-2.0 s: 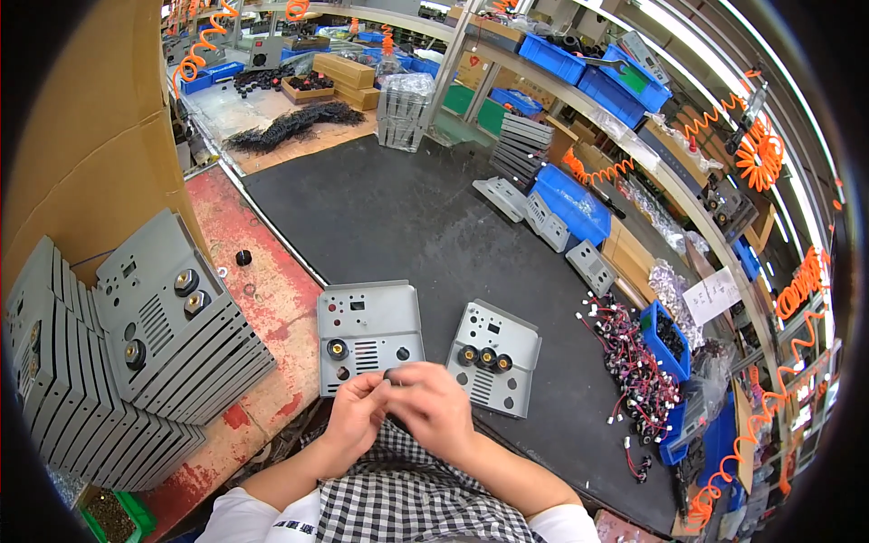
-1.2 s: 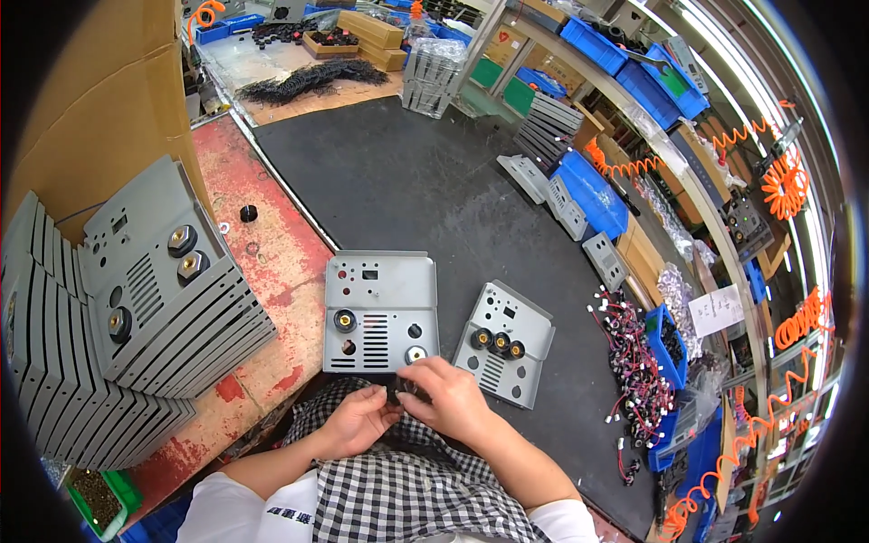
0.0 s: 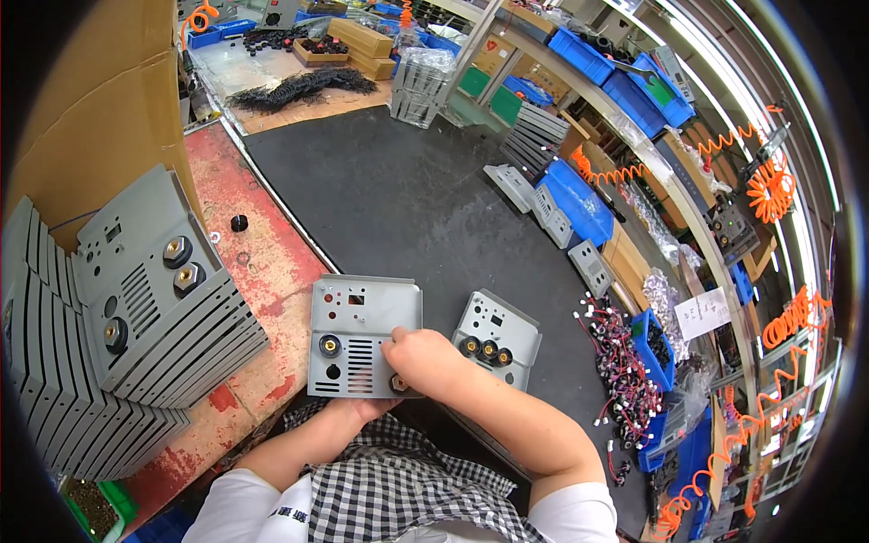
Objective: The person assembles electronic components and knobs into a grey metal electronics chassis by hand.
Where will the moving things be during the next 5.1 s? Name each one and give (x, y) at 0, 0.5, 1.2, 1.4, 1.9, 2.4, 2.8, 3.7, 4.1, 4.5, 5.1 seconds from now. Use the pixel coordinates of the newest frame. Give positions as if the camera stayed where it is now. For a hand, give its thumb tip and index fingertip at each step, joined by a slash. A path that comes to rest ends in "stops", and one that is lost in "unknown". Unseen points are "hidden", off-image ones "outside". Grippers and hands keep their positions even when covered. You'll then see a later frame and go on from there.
black and brass socket connector: (330, 345) (330, 345) (330, 345) (330, 345) (330, 345) (377, 362) (380, 355) (343, 350) (328, 359) (328, 365) (323, 365)
left hand: (376, 345)/(397, 345) (381, 346)/(399, 343) (387, 345)/(404, 342) (387, 345)/(405, 345) (377, 342)/(404, 342) (367, 383)/(358, 370) (358, 357)/(366, 346) (320, 347)/(337, 331) (305, 355)/(323, 339) (311, 362)/(327, 351) (308, 382)/(322, 380)
right hand: (403, 366)/(400, 356) (407, 370)/(398, 357) (408, 346)/(414, 335) (416, 352)/(416, 344) (360, 354)/(359, 325) (365, 375)/(373, 345) (386, 363)/(389, 341) (345, 371)/(348, 338) (326, 380)/(336, 344) (332, 377)/(345, 363) (310, 404)/(317, 388)

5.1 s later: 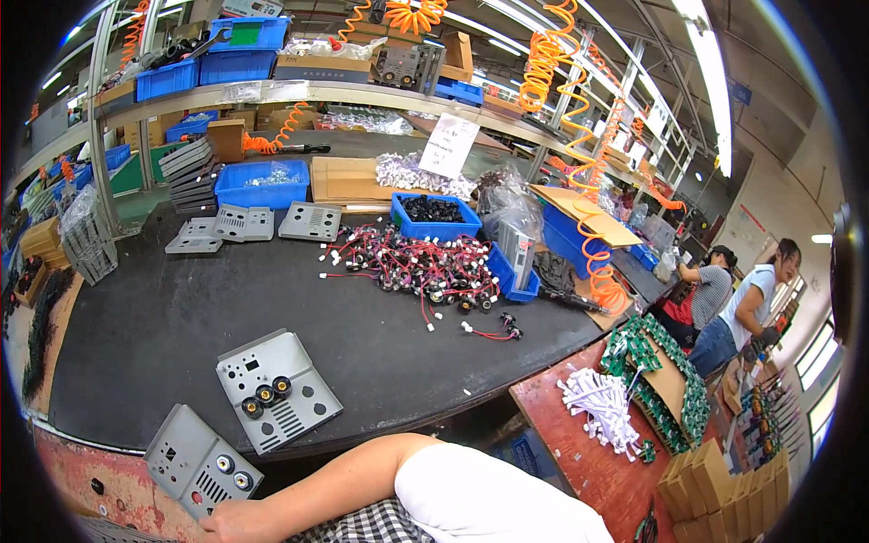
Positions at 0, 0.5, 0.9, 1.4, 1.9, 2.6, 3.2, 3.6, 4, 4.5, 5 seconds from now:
grey metal chassis panel: (201, 464) (201, 471) (198, 472) (202, 473) (203, 471) (207, 463) (165, 462) hidden hidden hidden hidden
grey metal chassis panel: (277, 390) (277, 390) (277, 390) (277, 390) (277, 390) (277, 390) (277, 390) (277, 390) (277, 390) (261, 393) (219, 445)
black and brass socket connector: (225, 463) (226, 464) (226, 464) (227, 465) (231, 466) (232, 460) (192, 448) hidden hidden hidden hidden
black and brass socket connector: (214, 522) (222, 519) (222, 519) hidden hidden hidden (190, 516) hidden hidden hidden hidden
black and brass socket connector: (281, 386) (281, 386) (281, 386) (281, 386) (281, 386) (281, 386) (281, 386) (281, 386) (281, 386) (281, 386) (261, 430)
black and brass socket connector: (265, 395) (265, 395) (265, 395) (265, 395) (265, 395) (265, 395) (265, 395) (265, 395) (265, 395) (265, 395) (240, 442)
black and brass socket connector: (251, 407) (251, 407) (251, 407) (251, 407) (251, 407) (251, 407) (251, 407) (251, 407) (251, 407) (251, 407) (209, 465)
left hand: (221, 541)/(227, 530) (213, 527)/(223, 512) outside/(225, 517) outside/(232, 522) outside/(225, 523) (237, 542)/(230, 521) (216, 536)/(193, 508) (199, 529)/(175, 513) (189, 523)/(175, 519) (213, 520)/(215, 522) (243, 494)/(251, 482)
right hand: outside/(222, 542) (234, 512)/(220, 500) (234, 511)/(219, 499) (232, 526)/(220, 517) (229, 530)/(221, 520) (220, 531)/(219, 519) (233, 495)/(221, 492) unknown

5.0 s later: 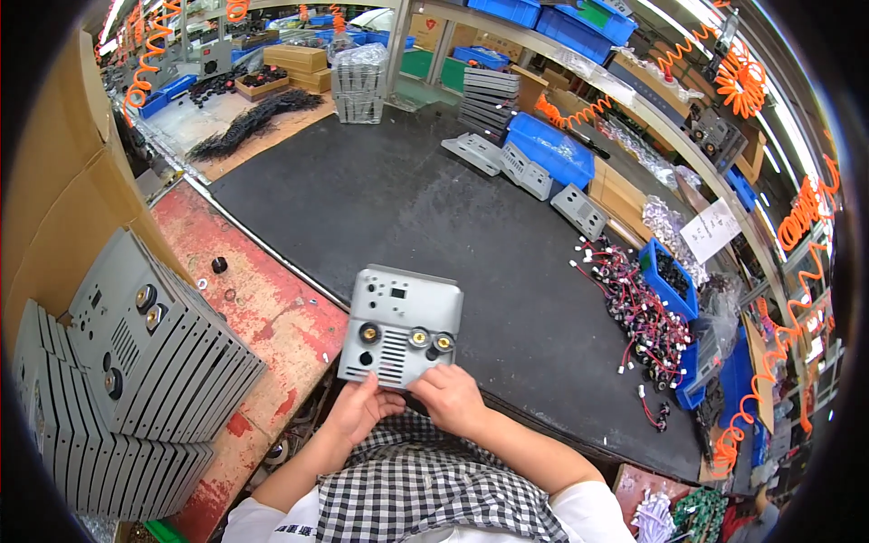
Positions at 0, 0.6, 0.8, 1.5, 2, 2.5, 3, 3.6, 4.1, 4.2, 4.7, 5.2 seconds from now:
grey metal chassis panel: (402, 327) (360, 326) (373, 321) (373, 321) (373, 321) (373, 321) (359, 325) (357, 327) (354, 325) stops
black and brass socket connector: (443, 342) (372, 337) (370, 345) (377, 354) (365, 362) (392, 397) (399, 366) hidden hidden hidden hidden hidden
black and brass socket connector: (420, 338) (348, 336) (348, 336) (348, 336) (348, 336) (348, 336) (348, 336) (348, 336) (348, 336) (348, 336) (348, 336) (337, 336)
black and brass socket connector: (369, 333) (326, 342) stops
left hand: (372, 376)/(387, 372) (346, 375)/(365, 369) (355, 406)/(365, 394) (349, 358)/(363, 348) (340, 366)/(362, 350) (374, 394)/(387, 381) (380, 378)/(399, 366) (381, 380)/(397, 368) (380, 384)/(398, 368) (380, 385)/(397, 366) (370, 385)/(391, 367) (374, 392)/(394, 383)
right hand: (420, 395)/(414, 387) (376, 349)/(368, 323) (374, 365)/(367, 331) (365, 372)/(381, 367) (369, 386)/(369, 354) (400, 370)/(400, 343) (404, 365)/(400, 343) (407, 377)/(404, 369) (402, 373)/(402, 364) (395, 370)/(405, 361) (391, 367)/(393, 358) (346, 354)/(335, 335)

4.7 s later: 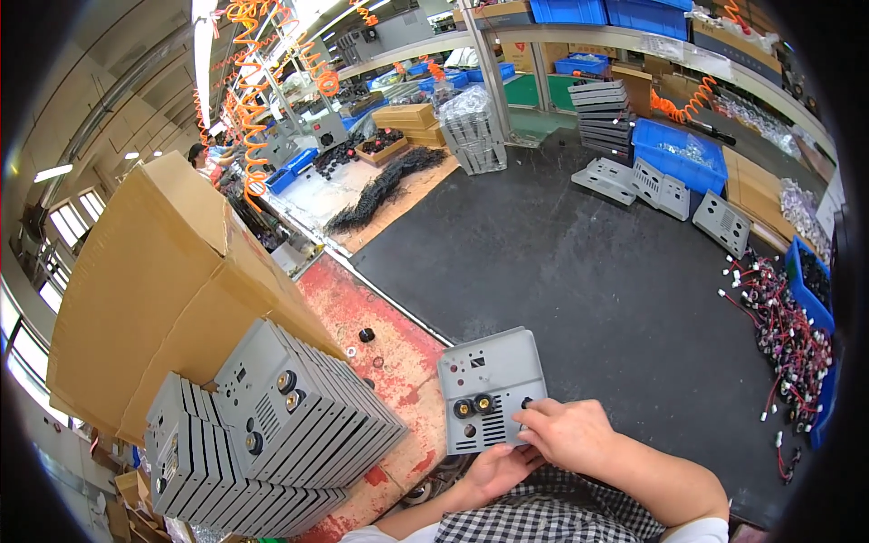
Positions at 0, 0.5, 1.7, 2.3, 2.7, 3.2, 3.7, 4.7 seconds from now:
black and brass socket connector: (483, 403) (480, 402) (524, 421) (501, 465) (516, 440) (531, 412) stops
left hand: (508, 447)/(533, 429) (511, 454)/(534, 445) (502, 427)/(510, 412) (485, 466)/(497, 456) (509, 402)/(525, 398) (507, 409)/(524, 408) (501, 409)/(521, 409) (517, 409)/(532, 407)
right hand: (525, 436)/(530, 426) (488, 417)/(479, 399) (539, 418)/(543, 384) (516, 461)/(513, 438) (531, 451)/(531, 430) (526, 444)/(522, 421) (520, 425)/(522, 421) (527, 417)/(534, 413)

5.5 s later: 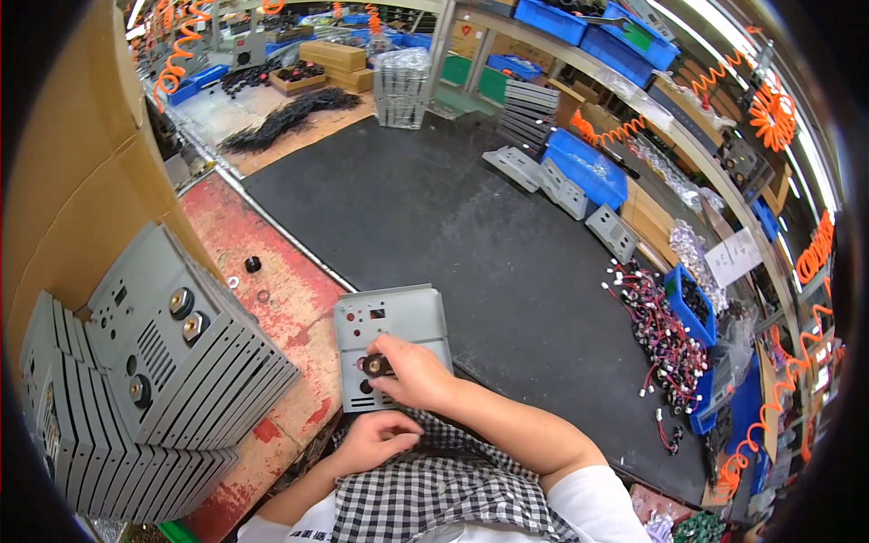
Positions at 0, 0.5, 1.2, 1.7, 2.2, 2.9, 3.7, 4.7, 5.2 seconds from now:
grey metal chassis panel: (392, 339) (392, 339) (392, 339) (392, 339) (386, 353) (398, 352) (418, 359) stops
black and brass socket connector: hidden hidden hidden hidden hidden (437, 368) (458, 380) stops
black and brass socket connector: (375, 365) (393, 372) (386, 376) (372, 426) (368, 397) hidden hidden hidden hidden
left hand: (412, 441)/(419, 432) (379, 376)/(387, 369) (362, 374)/(376, 364) (346, 415)/(359, 411) (354, 402)/(368, 391) (362, 426)/(369, 402) (374, 427)/(384, 406) (378, 423)/(386, 401) (381, 426)/(390, 404)
right hand: (380, 379)/(374, 349) (402, 380)/(405, 358) (398, 398)/(389, 363) (376, 388)/(371, 364) (396, 396)/(390, 377) (376, 406)/(377, 399) (390, 426)/(388, 419) (392, 412)/(388, 404) (382, 409)/(399, 398)

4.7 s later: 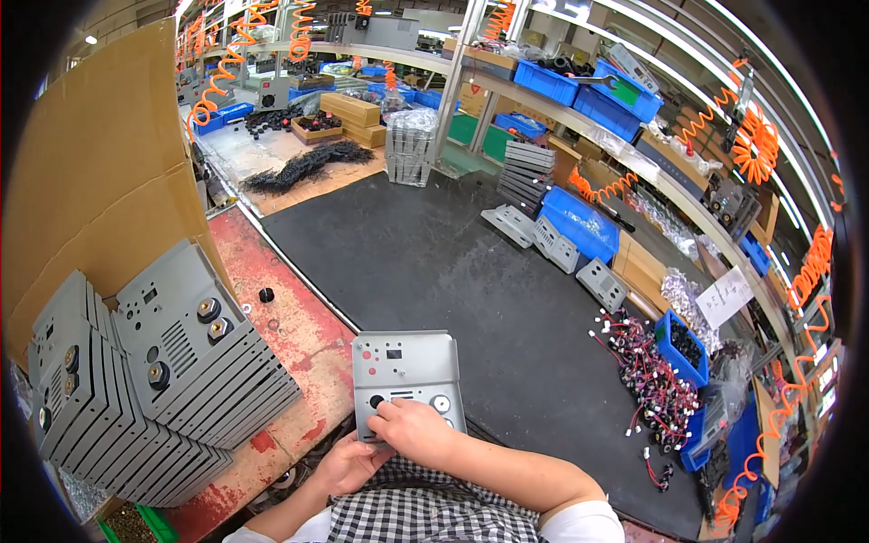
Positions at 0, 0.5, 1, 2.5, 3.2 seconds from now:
grey metal chassis panel: (406, 386) (408, 387) (397, 384) (166, 315) (166, 315)
black and brass socket connector: (440, 403) (441, 408) (427, 404) (196, 302) hidden
black and brass socket connector: hidden hidden (365, 426) (144, 366) hidden
left hand: (370, 446)/(380, 428) (373, 450)/(383, 431) (374, 446)/(387, 426) (349, 425)/(344, 413) (352, 425)/(346, 417)
right hand: (385, 436)/(382, 428) (376, 433)/(392, 424) (391, 434)/(387, 425) (300, 306)/(280, 279) (514, 254)/(525, 235)

